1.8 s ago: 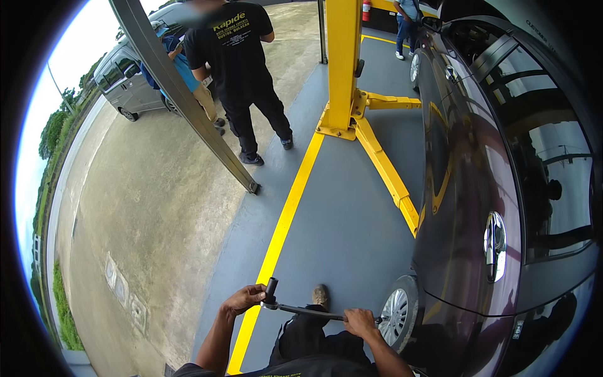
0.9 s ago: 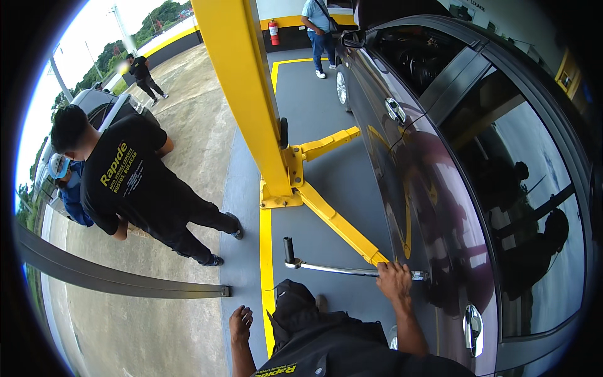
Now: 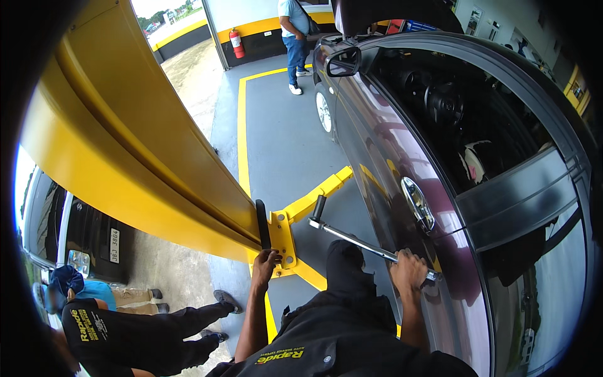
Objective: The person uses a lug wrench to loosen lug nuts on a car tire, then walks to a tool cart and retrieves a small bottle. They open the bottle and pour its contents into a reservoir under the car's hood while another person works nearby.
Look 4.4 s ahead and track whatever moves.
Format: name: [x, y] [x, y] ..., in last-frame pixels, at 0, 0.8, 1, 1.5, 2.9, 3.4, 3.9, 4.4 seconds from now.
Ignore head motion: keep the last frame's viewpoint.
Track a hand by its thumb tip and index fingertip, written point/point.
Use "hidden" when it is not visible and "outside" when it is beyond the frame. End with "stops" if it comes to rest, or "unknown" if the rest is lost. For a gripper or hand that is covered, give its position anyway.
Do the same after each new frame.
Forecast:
long chrome torque wrench: [367, 247] [324, 149] [309, 131] [307, 116] [323, 131] stops
black deep socket: [319, 207] [282, 132] [282, 113] [293, 104] [325, 123] stops
left hand: [274, 252]/[278, 253] [291, 96]/[296, 87] [304, 35]/[307, 33] [234, 49]/[236, 50] [319, 119]/[319, 122] [321, 120]/[320, 128] stops
right hand: [396, 263]/[400, 258] [346, 151]/[350, 151] [330, 137]/[337, 137] [313, 120]/[319, 121] [328, 141]/[332, 143] [326, 130]/[330, 131] [325, 137]/[329, 139] [325, 135]/[329, 137]

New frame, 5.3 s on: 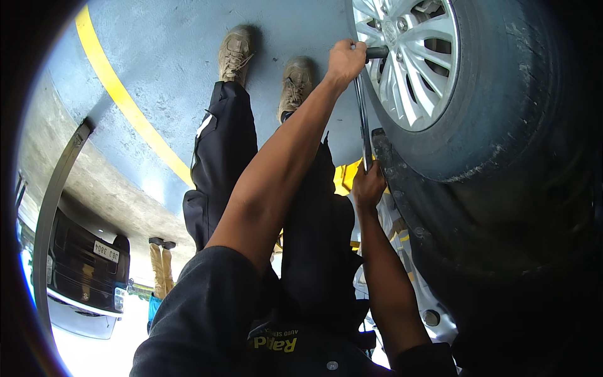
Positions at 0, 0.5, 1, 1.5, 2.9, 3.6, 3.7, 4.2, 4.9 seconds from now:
long chrome torque wrench: [364, 121] [368, 121] [364, 128] [360, 111] [355, 128] [366, 105] [384, 116] [373, 107] [360, 109]
black deep socket: [377, 53] [383, 56] [387, 57] [394, 58] [360, 39] [397, 34] [395, 32] [391, 31] [371, 35]
left hand: [360, 44]/[357, 50] [368, 48]/[366, 53] [363, 47]/[366, 56] [389, 56]/[378, 50] [342, 30]/[349, 41] [381, 20]/[374, 30] [377, 21]/[376, 37] [369, 18]/[371, 31] [347, 28]/[349, 40]
right hand: [360, 163]/[367, 164] [367, 172]/[373, 170] [359, 187]/[363, 189] [351, 125]/[354, 127] [363, 192]/[374, 175] [353, 159]/[362, 160] [378, 186]/[388, 185] [371, 160]/[380, 165] [364, 178]/[370, 183]

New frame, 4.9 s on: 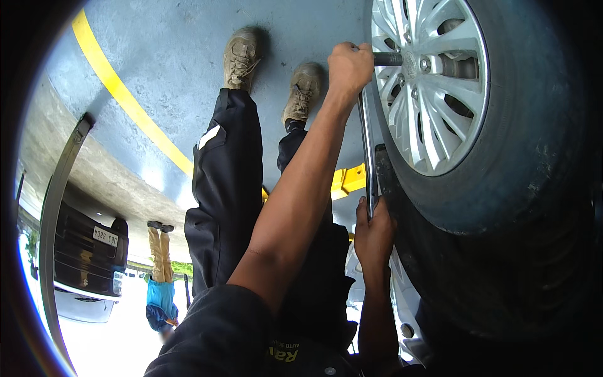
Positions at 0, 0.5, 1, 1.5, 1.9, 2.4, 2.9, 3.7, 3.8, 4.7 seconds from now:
long chrome torque wrench: [367, 137] [361, 113] [371, 126] [370, 114] [369, 126] [364, 105] [378, 121] [371, 154] [382, 150] [378, 140]
black deep socket: [387, 59] [391, 53] [388, 51] [388, 47] [382, 42] [402, 41] [394, 37] [391, 59] [408, 59] [407, 56]
left hand: [363, 46]/[363, 57] [381, 42]/[370, 47] [377, 37]/[369, 49] [372, 36]/[367, 41] [361, 35]/[365, 44] [393, 31]/[383, 31] [377, 22]/[365, 28] [367, 47]/[365, 56] [378, 45]/[372, 52] [391, 40]/[378, 50]
right hand: [363, 204]/[367, 207] [351, 139]/[357, 141] [363, 172]/[373, 177] [366, 163]/[375, 168] [368, 186]/[379, 186] [351, 132]/[357, 133] [373, 178]/[383, 184] [370, 214]/[375, 214] [375, 216]/[380, 215] [367, 193]/[377, 196]

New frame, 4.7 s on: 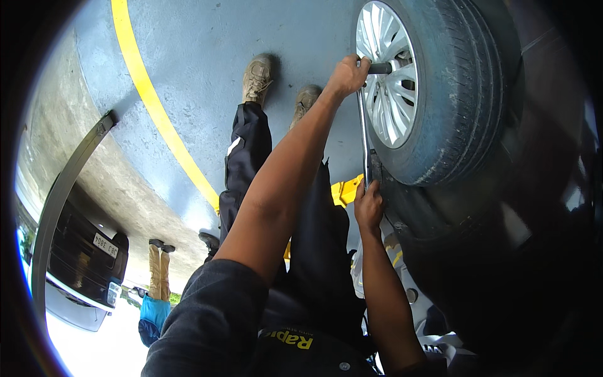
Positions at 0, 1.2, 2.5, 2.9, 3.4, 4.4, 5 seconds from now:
long chrome torque wrench: [365, 134] [358, 142] [358, 144] [359, 146] [362, 144] [359, 125] [361, 125]
black deep socket: [380, 68] [382, 92] [371, 89] [373, 88] [372, 87] [371, 70] [370, 70]
left hand: [367, 57]/[360, 68] [376, 91]/[367, 85] [355, 81]/[347, 86] [364, 81]/[355, 86] [366, 81]/[353, 82] [363, 64]/[352, 69] [362, 64]/[350, 66]
right hand: [360, 182]/[369, 185] [348, 167]/[352, 165] [355, 196]/[362, 201] [358, 198]/[364, 203] [359, 188]/[368, 190] [361, 173]/[367, 171] [361, 165]/[366, 166]

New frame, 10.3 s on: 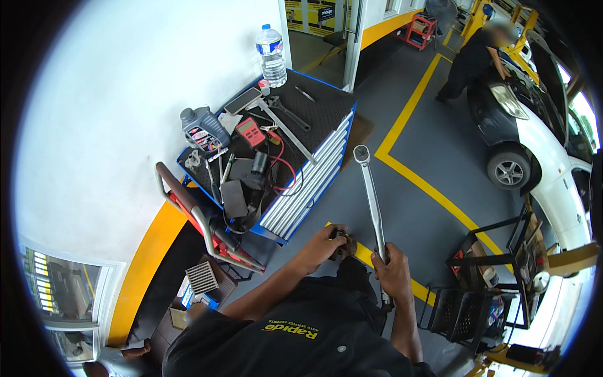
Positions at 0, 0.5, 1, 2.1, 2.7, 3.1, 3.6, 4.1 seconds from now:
long chrome torque wrench: [375, 219] [350, 107] [314, 90] [313, 89] [313, 89] [313, 89] [313, 89] hidden
black deep socket: [336, 240] [307, 133] [289, 109] hidden hidden hidden hidden hidden
left hand: [344, 240]/[347, 232] [316, 131]/[304, 126] [299, 105]/[284, 100] [325, 130]/[314, 131] [373, 153]/[369, 159] [437, 193]/[433, 201] [488, 228]/[486, 234] [505, 269]/[502, 272]
right hand: [374, 255]/[379, 257] [362, 128]/[364, 130] [321, 102]/[328, 102] [296, 104]/[295, 105] [390, 161]/[384, 164] [409, 176]/[404, 181] [441, 246]/[435, 248] [475, 313]/[472, 315]

